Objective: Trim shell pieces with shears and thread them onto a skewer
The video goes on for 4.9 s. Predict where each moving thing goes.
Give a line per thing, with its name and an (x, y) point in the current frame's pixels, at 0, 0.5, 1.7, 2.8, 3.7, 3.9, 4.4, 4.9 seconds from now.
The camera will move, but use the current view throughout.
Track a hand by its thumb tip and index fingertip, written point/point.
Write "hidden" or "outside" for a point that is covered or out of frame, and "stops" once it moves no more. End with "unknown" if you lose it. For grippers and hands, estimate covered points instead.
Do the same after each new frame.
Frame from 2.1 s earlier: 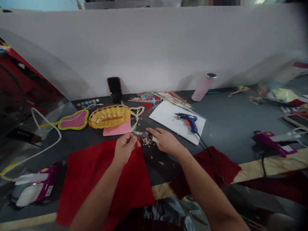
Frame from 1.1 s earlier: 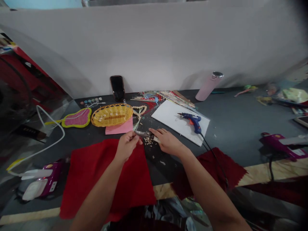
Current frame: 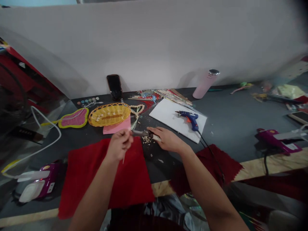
red-handled metal shears: (152, 135) (161, 127) stops
thin wooden skewer: (127, 146) (133, 141) (128, 143) (130, 142) (137, 143) (137, 145) (138, 150) (136, 148)
left hand: (128, 130)/(125, 136) (142, 138)/(143, 139) (143, 140)/(145, 141) (142, 138)/(144, 139) (150, 132)/(149, 135) (150, 133)/(149, 137) (148, 135)/(146, 139) (147, 135)/(145, 139)
right hand: (156, 137)/(149, 127) (158, 128)/(161, 120) (149, 137)/(150, 145) (152, 135)/(147, 135) (152, 134)/(149, 135) (151, 135)/(149, 136) (150, 139)/(145, 134) (149, 138)/(145, 135)

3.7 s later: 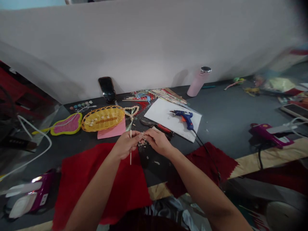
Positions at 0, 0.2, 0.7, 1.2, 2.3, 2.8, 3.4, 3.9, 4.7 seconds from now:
thin wooden skewer: (131, 148) (131, 149) (132, 154) (130, 153) (130, 154) (131, 153) (131, 154) (133, 148) (131, 143)
left hand: (143, 135)/(143, 138) (144, 136)/(143, 140) (141, 138)/(140, 142) (140, 138)/(140, 142) (141, 140)/(140, 143) (140, 138)/(139, 141) (141, 140)/(140, 142) (137, 142)/(137, 130) (140, 140)/(142, 137)
right hand: (145, 137)/(143, 138) (145, 138)/(143, 139) (143, 142)/(139, 138) (143, 141)/(139, 138) (142, 143)/(140, 141) (144, 139)/(142, 138) stops

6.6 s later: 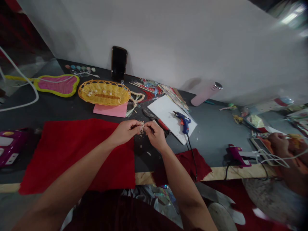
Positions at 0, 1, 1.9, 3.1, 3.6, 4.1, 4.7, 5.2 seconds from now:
red-handled metal shears: (157, 120) (157, 120) (157, 120) (157, 120) (157, 120) (159, 117) (147, 122) (147, 122)
thin wooden skewer: (132, 128) (124, 129) (123, 129) (124, 128) (123, 126) (123, 125) (122, 116) (123, 116)
left hand: (142, 127)/(142, 130) (140, 128)/(140, 125) (140, 127)/(140, 128) (139, 125)/(139, 125) (137, 122)/(136, 123) (136, 120)/(135, 120) (129, 113)/(130, 113) (129, 113)/(130, 113)
right hand: (145, 127)/(143, 127) (146, 125)/(145, 129) (146, 125)/(144, 129) (150, 123)/(148, 124) (158, 122)/(158, 121) (158, 120)/(159, 122) (151, 129)/(147, 122) (150, 129)/(147, 123)

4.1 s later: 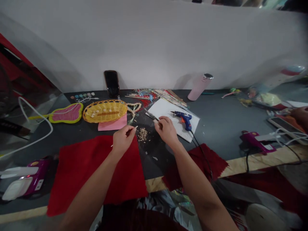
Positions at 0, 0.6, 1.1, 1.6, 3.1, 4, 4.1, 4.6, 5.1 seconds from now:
red-handled metal shears: (157, 121) (146, 128) (146, 128) (144, 130) (148, 132) stops
thin wooden skewer: (125, 136) (121, 128) (122, 128) (122, 131) stops
left hand: (135, 129)/(135, 129) (127, 124)/(128, 124) (127, 124)/(129, 124) (131, 127)/(132, 128) (135, 131)/(133, 135) (135, 130)/(135, 131) (134, 130)/(134, 132) (133, 130)/(132, 133) (134, 130)/(134, 132)
right hand: (157, 124)/(158, 126) (152, 135)/(146, 129) (150, 134)/(147, 129) (150, 135)/(146, 130) (152, 136)/(146, 124) stops

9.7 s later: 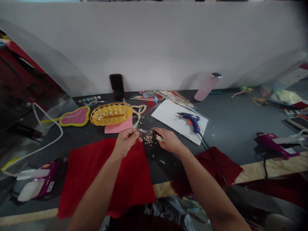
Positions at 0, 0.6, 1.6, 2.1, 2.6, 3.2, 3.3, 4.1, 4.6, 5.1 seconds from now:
red-handled metal shears: (155, 135) (156, 135) (155, 134) (156, 135) (158, 133) (166, 127) stops
thin wooden skewer: (130, 136) (132, 137) (132, 134) (131, 138) (134, 141) (134, 140) stops
left hand: (140, 132)/(141, 135) (141, 133)/(140, 138) (140, 131)/(141, 134) (139, 133)/(139, 137) (133, 128)/(133, 131) (146, 137)/(148, 137) (147, 138)/(149, 138) (149, 140)/(150, 142) (146, 136)/(147, 136) (148, 138)/(150, 137)
right hand: (159, 138)/(152, 129) (159, 139)/(152, 127) (157, 138)/(153, 126) (159, 138)/(153, 128) (159, 135)/(156, 124) (159, 130)/(157, 132) (155, 133)/(154, 138) (155, 137)/(154, 146) (152, 137)/(148, 137) (152, 139)/(151, 143)

